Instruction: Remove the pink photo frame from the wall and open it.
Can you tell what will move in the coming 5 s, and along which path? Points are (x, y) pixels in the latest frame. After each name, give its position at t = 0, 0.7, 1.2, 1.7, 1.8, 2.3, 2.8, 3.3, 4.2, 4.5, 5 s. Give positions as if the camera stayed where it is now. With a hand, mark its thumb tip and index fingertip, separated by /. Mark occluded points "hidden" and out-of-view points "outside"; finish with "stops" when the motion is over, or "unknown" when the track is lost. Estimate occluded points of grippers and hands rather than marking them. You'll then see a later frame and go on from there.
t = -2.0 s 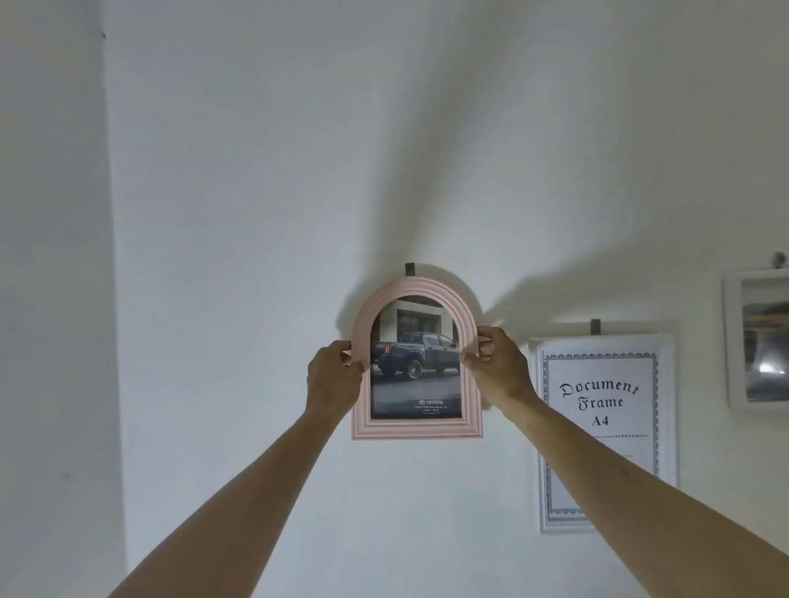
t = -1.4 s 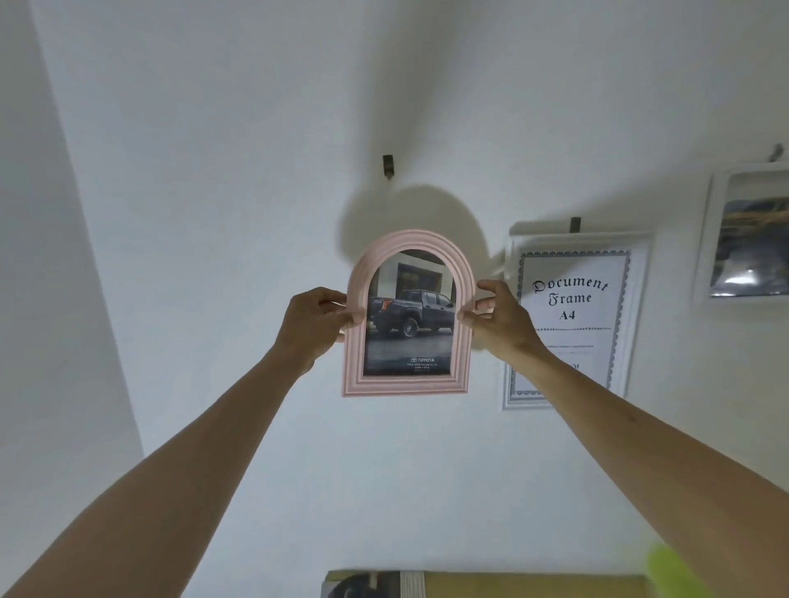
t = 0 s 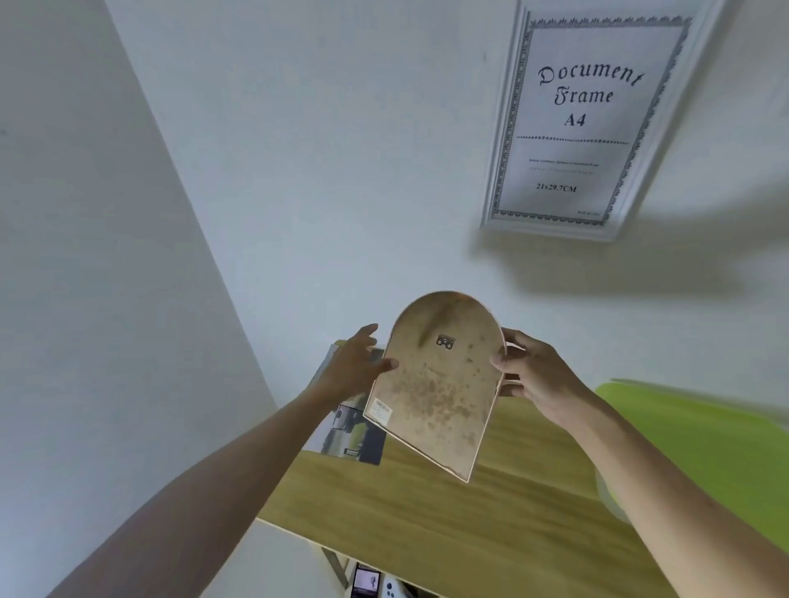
pink arched photo frame: (438, 385) (410, 380) (378, 400) (399, 397) (403, 387) (407, 391) (422, 398) (409, 405) (423, 429) (435, 434) (438, 436)
stained brown arched backing board: (438, 385) (413, 382) (389, 403) (406, 398) (407, 388) (411, 393) (427, 397) (470, 404) (517, 445) (529, 447) (544, 446)
dark pickup picture with whitish back: hidden hidden hidden hidden hidden hidden hidden (391, 397) (424, 426) (436, 431) (439, 433)
left hand: (399, 364)/(377, 328) (372, 370)/(377, 351) (351, 380)/(357, 362) (362, 385)/(366, 374) (361, 381)/(364, 372) (369, 384)/(371, 375) (378, 390)/(377, 378) (380, 401)/(378, 374) (393, 424)/(388, 395) (404, 429)/(396, 401) (406, 432)/(398, 406)
right hand: (493, 361)/(483, 337) (456, 323)/(449, 306) (430, 342)/(434, 342) (441, 354)/(456, 343) (447, 363)/(462, 356) (439, 409)/(453, 399) (461, 397)/(459, 398) (502, 411)/(499, 405) (529, 456)/(554, 437) (522, 462)/(536, 437) (512, 447)/(525, 437)

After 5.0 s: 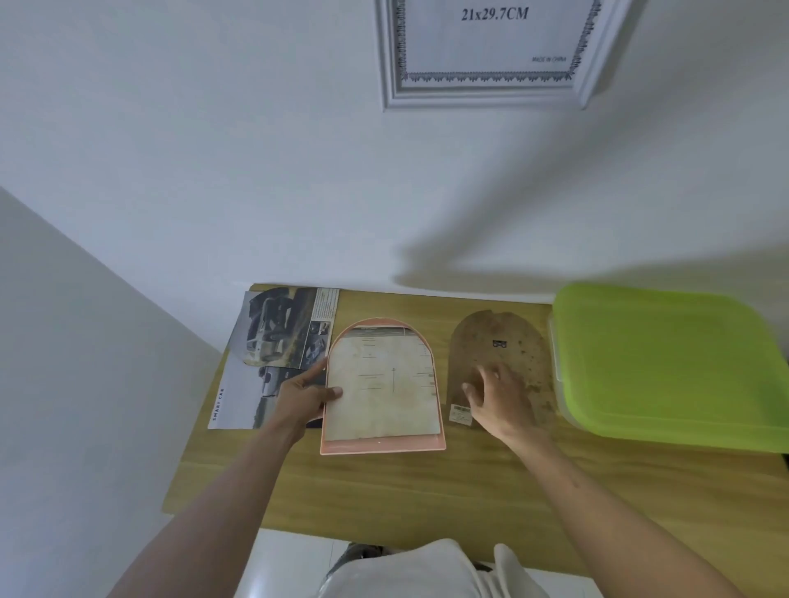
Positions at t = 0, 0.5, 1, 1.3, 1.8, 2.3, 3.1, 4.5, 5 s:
dark pickup picture with whitish back: (382, 385) (381, 387) (380, 390) (381, 388) (396, 384) (483, 451) (622, 522) (626, 488) (626, 488)
left hand: (342, 396)/(330, 362) (339, 388)/(336, 363) (360, 408)/(333, 368) (355, 406)/(346, 370) (343, 380)/(338, 357) (421, 451)/(423, 441) (570, 528)/(561, 504) (514, 476)/(504, 445) (308, 399)/(303, 381)
right hand: (465, 384)/(479, 366) (426, 409)/(427, 392) (387, 398)/(424, 375) (390, 390)/(418, 374) (418, 386)/(432, 368) (524, 452)/(536, 447) (678, 521)/(696, 496) (577, 472)/(575, 453) (371, 395)/(369, 375)

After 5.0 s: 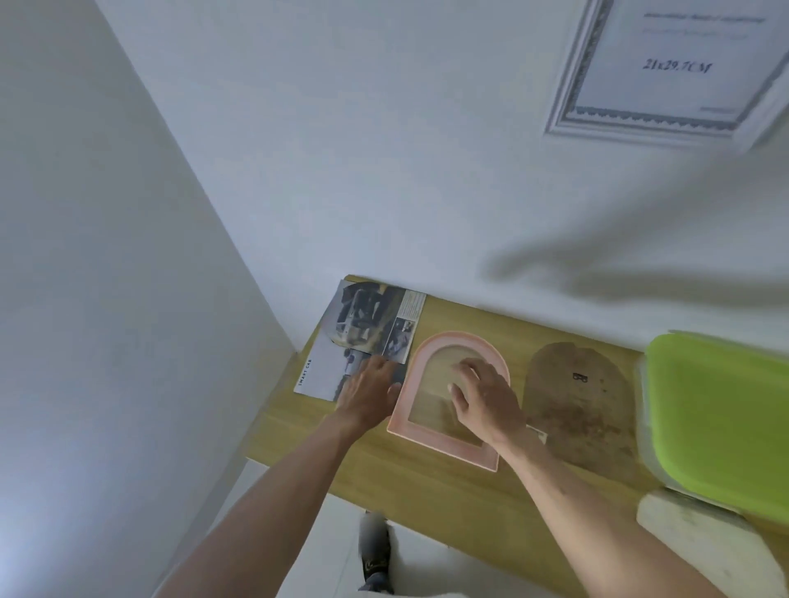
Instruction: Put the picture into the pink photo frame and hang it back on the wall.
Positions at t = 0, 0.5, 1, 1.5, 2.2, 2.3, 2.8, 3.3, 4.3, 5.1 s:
stained brown arched backing board: (582, 412) (582, 412) (582, 412) (582, 412) (582, 412) (582, 412) (582, 412) (582, 412) (577, 405) (562, 395)
arched silver car brochure picture: (372, 319) (376, 317) (380, 325) (385, 307) (480, 304) (482, 322) (455, 395) (454, 395) (451, 389) (451, 389)
left hand: (397, 382)/(392, 366) (346, 349)/(347, 331) (349, 362)/(345, 345) (360, 323)/(362, 317) (432, 294)/(427, 281) (435, 311)/(434, 295) (418, 377)/(423, 362) (419, 389)/(416, 376) (521, 401)/(519, 385) (519, 400)/(522, 377)
right hand: (456, 392)/(456, 373) (370, 350)/(373, 333) (370, 355)/(373, 351) (389, 327)/(387, 315) (529, 310)/(535, 294) (529, 328)/(536, 317) (491, 410)/(492, 399) (493, 402)/(496, 389) (595, 448)/(613, 435) (607, 437)/(627, 434)

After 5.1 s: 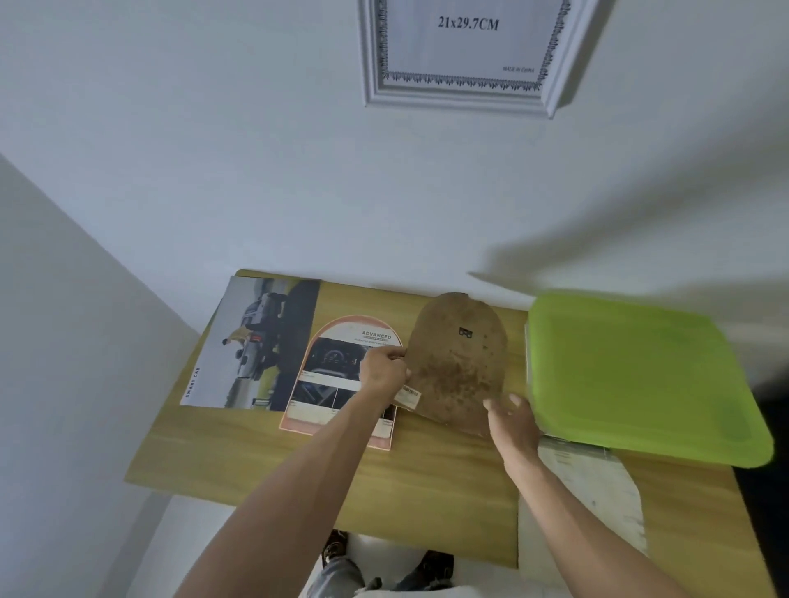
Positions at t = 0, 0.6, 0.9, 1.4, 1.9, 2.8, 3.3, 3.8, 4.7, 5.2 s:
pink arched photo frame: (345, 382) (345, 382) (345, 382) (345, 382) (345, 382) (345, 382) (346, 387) (354, 373) (315, 313) (178, 89)
stained brown arched backing board: (454, 365) (352, 364) (353, 378) (352, 385) (352, 386) (354, 388) (354, 389) (364, 371) hidden hidden
arched silver car brochure picture: (345, 376) hidden hidden hidden hidden hidden hidden hidden (316, 300) (178, 82)
left hand: (405, 378)/(409, 355) (284, 393)/(297, 368) (274, 402)/(299, 384) (286, 407)/(291, 393) (298, 384)/(329, 331) (307, 383)/(342, 328) (318, 383)/(325, 343) (308, 352)/(305, 329) (303, 302)/(287, 248) outside
right hand: (489, 400)/(510, 393) (378, 412)/(398, 387) (377, 426)/(398, 402) (378, 429)/(393, 413) (377, 430)/(373, 339) (363, 407)/(373, 331) (361, 409)/(399, 378) (388, 379)/(413, 362) (374, 250)/(383, 217) outside

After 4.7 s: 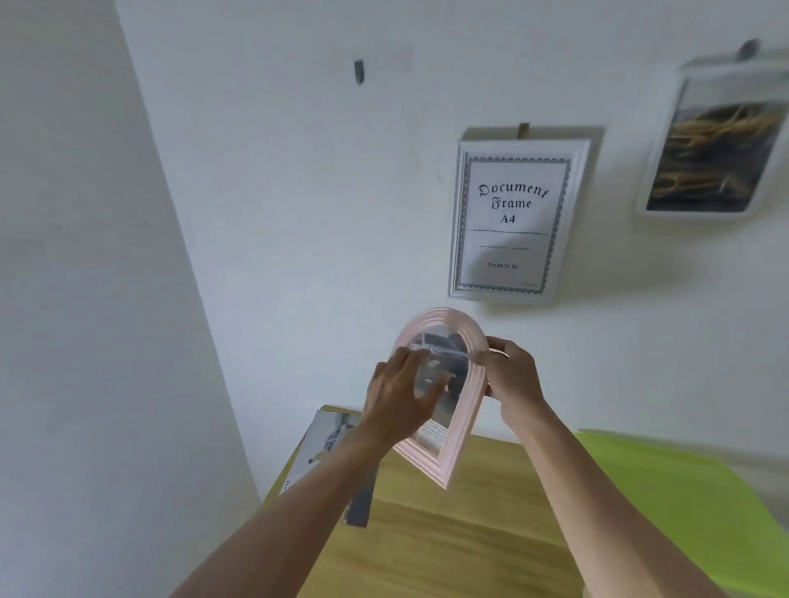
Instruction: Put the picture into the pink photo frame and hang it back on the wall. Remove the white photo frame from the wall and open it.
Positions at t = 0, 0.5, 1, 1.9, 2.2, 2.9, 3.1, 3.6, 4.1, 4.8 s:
pink arched photo frame: (438, 392) (400, 291) (356, 187) (359, 160) stops
arched silver car brochure picture: (439, 385) (402, 290) (358, 187) (359, 159) stops
white A4 document frame: (512, 222) (512, 222) (512, 222) (512, 222) (512, 222) (512, 222) (512, 222) (510, 226) (503, 236) (430, 400)
left hand: (445, 375)/(431, 354) (352, 260)/(353, 255) (315, 153)/(309, 143) (322, 132)/(318, 133) (323, 135)/(318, 130) (351, 139)/(331, 116) (407, 155)/(394, 133) (466, 213)/(450, 202) (455, 230)/(452, 217) (400, 379)/(392, 369)
right hand: (474, 357)/(476, 343) (450, 242)/(451, 235) (392, 149)/(399, 122) (395, 133)/(395, 102) (396, 141)/(402, 116) (441, 135)/(451, 109) (505, 147)/(524, 122) (558, 221)/(582, 201) (560, 229)/(565, 212) (473, 398)/(492, 381)

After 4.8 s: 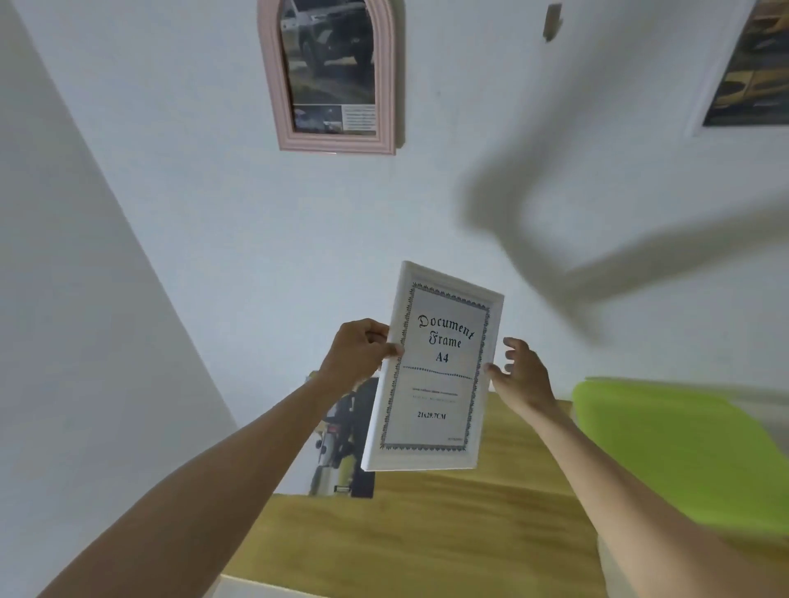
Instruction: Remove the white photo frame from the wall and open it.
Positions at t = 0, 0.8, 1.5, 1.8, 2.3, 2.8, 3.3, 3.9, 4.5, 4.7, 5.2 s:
white A4 document frame: (436, 370) (428, 444) (425, 485) (419, 485) (413, 484) (412, 486) (410, 485) stops
brown rectangular backing board: hidden (426, 444) (424, 482) (420, 480) (414, 480) (411, 482) (410, 478) (412, 478) (516, 478) (529, 474) (526, 470)
left hand: (402, 354)/(392, 341) (412, 401)/(402, 380) (386, 452)/(384, 451) (383, 457)/(386, 463) (372, 462)/(369, 471) (369, 482)/(362, 483) (367, 479)/(363, 483) (371, 466)/(371, 470) (479, 480)/(473, 468) (486, 483)/(481, 465) (493, 496)/(490, 485)
right hand: (486, 365)/(504, 343) (476, 391)/(466, 379) (477, 455)/(461, 443) (471, 460)/(456, 453) (459, 474)/(463, 473) (444, 483)/(449, 489) (445, 483)/(450, 480) (447, 484)/(455, 485) (539, 493)/(560, 492) (549, 490)/(570, 478) (546, 497)/(562, 480)

